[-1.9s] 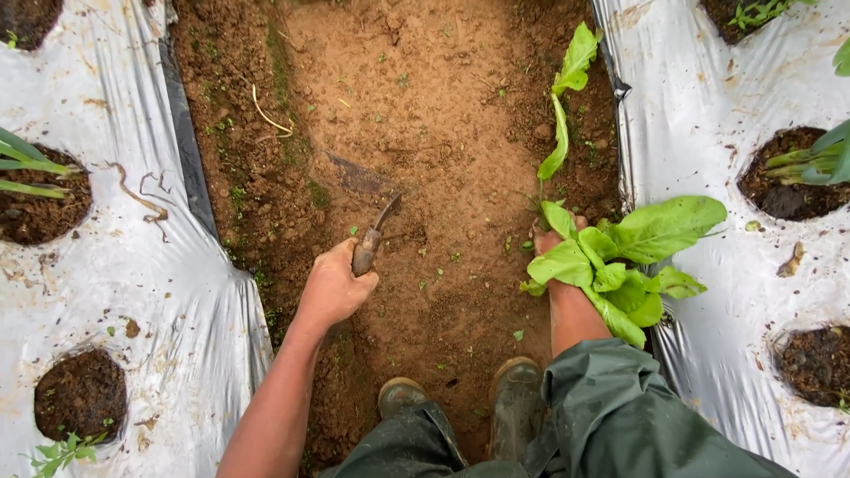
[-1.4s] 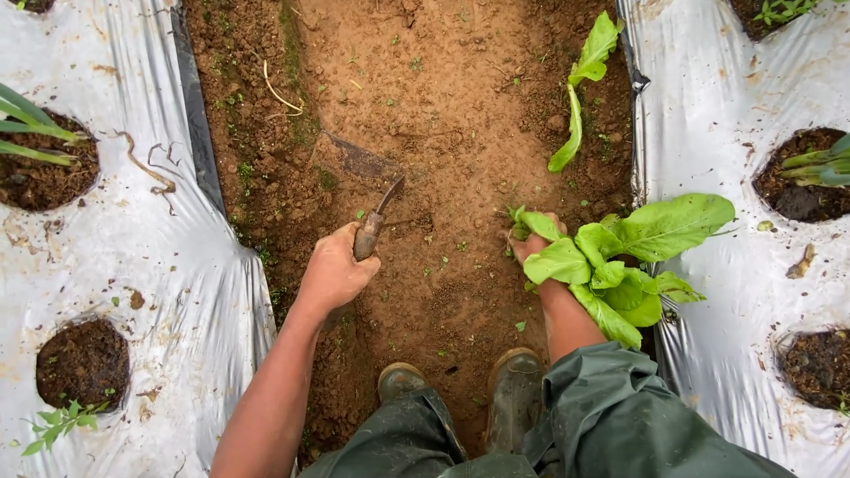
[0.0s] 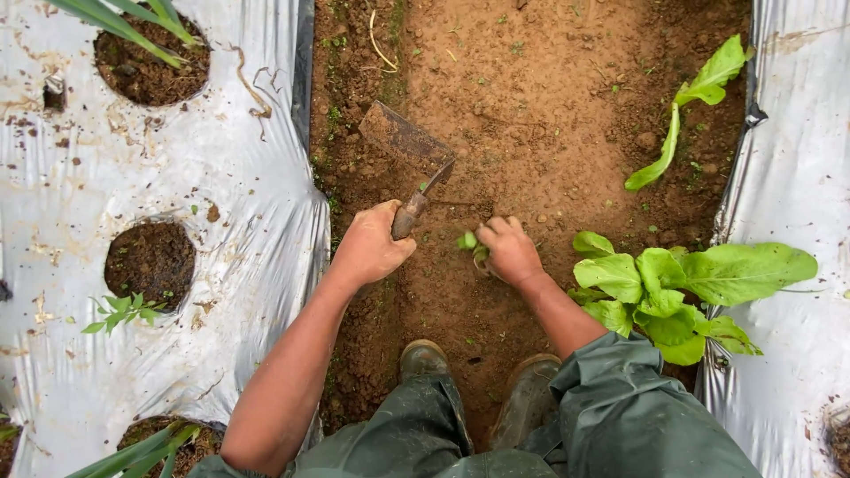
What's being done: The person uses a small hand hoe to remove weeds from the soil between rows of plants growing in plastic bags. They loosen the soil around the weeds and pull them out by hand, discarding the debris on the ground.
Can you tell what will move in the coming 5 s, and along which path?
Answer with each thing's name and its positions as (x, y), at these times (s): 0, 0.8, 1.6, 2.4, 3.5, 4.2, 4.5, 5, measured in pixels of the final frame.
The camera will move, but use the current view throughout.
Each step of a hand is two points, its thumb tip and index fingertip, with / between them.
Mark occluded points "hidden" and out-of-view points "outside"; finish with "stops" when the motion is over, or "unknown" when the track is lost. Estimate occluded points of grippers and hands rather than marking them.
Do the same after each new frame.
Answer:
small hand hoe with wooden handle: (422, 190) (405, 190) (423, 184) (429, 183) (417, 177) hidden hidden hidden
handful of small pulled weeds: (473, 246) (424, 195) (522, 210) (537, 210) (695, 146) hidden hidden hidden
left hand: (412, 240)/(402, 223) (388, 242)/(380, 225) (410, 229)/(400, 224) (415, 235)/(405, 216) (408, 252)/(395, 253) unknown
right hand: (478, 255)/(480, 242) (440, 201)/(445, 200) (531, 222)/(531, 204) (537, 220)/(548, 202) (687, 141)/(695, 157) unknown

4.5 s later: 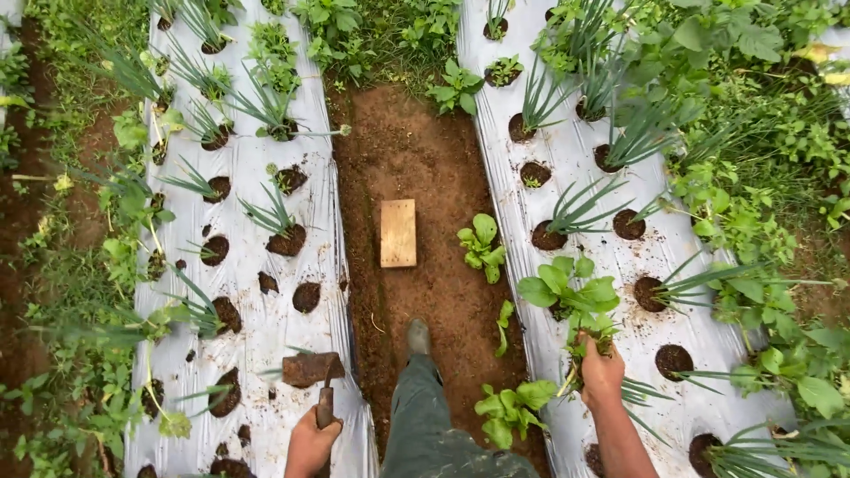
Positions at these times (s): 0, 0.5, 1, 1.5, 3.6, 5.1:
small hand hoe with wooden handle: (327, 382) (300, 265) (312, 148) (311, 39) outside outside
handful of small pulled weeds: (591, 335) (553, 188) (562, 104) outside outside outside
left hand: (338, 419)/(331, 420) (304, 297)/(301, 299) (321, 169)/(316, 178) (326, 57)/(321, 67) outside outside
right hand: (585, 338)/(585, 345) (537, 184)/(559, 194) (554, 95)/(559, 103) outside outside outside

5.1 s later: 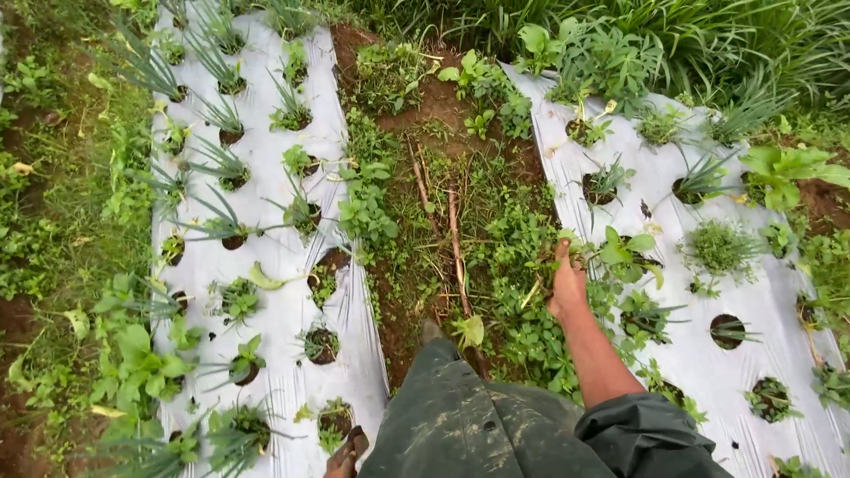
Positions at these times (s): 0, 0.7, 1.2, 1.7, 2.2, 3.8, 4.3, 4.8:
small hand hoe with wooden handle: (353, 445) (338, 266) (362, 218) (383, 176) (403, 104) (605, 462) outside outside
handful of small pulled weeds: (571, 250) (495, 47) hidden hidden hidden hidden hidden hidden
left hand: (358, 437)/(361, 452) (343, 262)/(352, 286) unknown
right hand: (564, 239)/(544, 274) (495, 29)/(501, 72) outside (456, 34)/(456, 48) (462, 95)/(457, 79) (552, 435)/(556, 450) outside outside

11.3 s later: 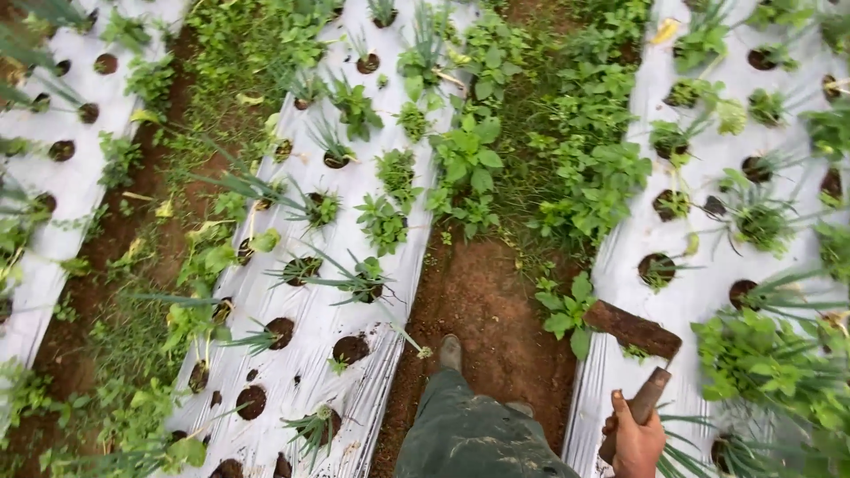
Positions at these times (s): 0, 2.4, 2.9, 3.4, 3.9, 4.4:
small hand hoe with wooden handle: (663, 365) (534, 303) (533, 345) (532, 366) (536, 368) (551, 355)
right hand: (617, 393)/(624, 408) (515, 319)/(518, 322) (515, 350)/(515, 356) (516, 364)/(515, 371) (517, 367)/(518, 373) (526, 362)/(528, 366)

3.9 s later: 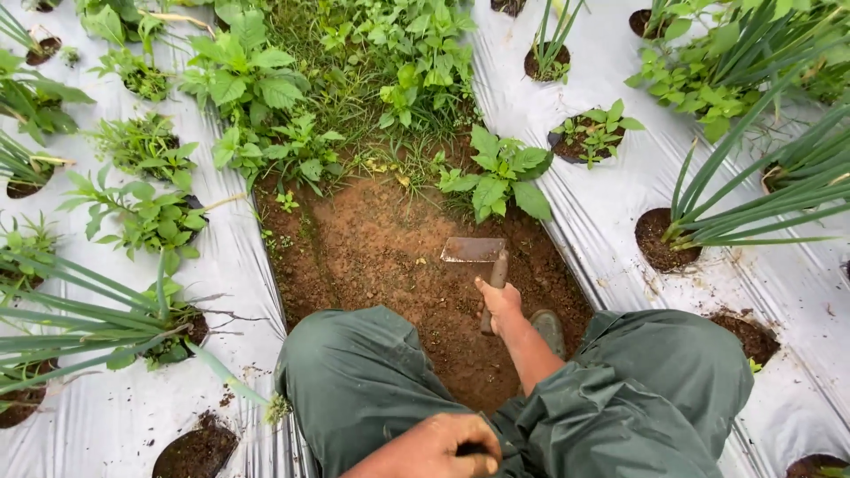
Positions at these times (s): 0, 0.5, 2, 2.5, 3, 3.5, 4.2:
small hand hoe with wooden handle: (501, 262) (500, 205) (573, 178) (567, 192) (528, 186) stops
broad-leaved weed plant: (499, 175) (499, 175) (462, 176) (469, 163) (460, 193) stops
left hand: (492, 463)/(496, 462) outside (474, 213)/(483, 194) (506, 175)/(505, 157) (493, 195)/(489, 192) (488, 199)/(488, 199) (482, 197)/(484, 199)
right hand: (477, 280)/(485, 287) (475, 243)/(484, 252) (535, 201)/(541, 205) (531, 217)/(544, 223) (510, 219)/(522, 215) (505, 217)/(519, 212) (506, 222)/(520, 222)

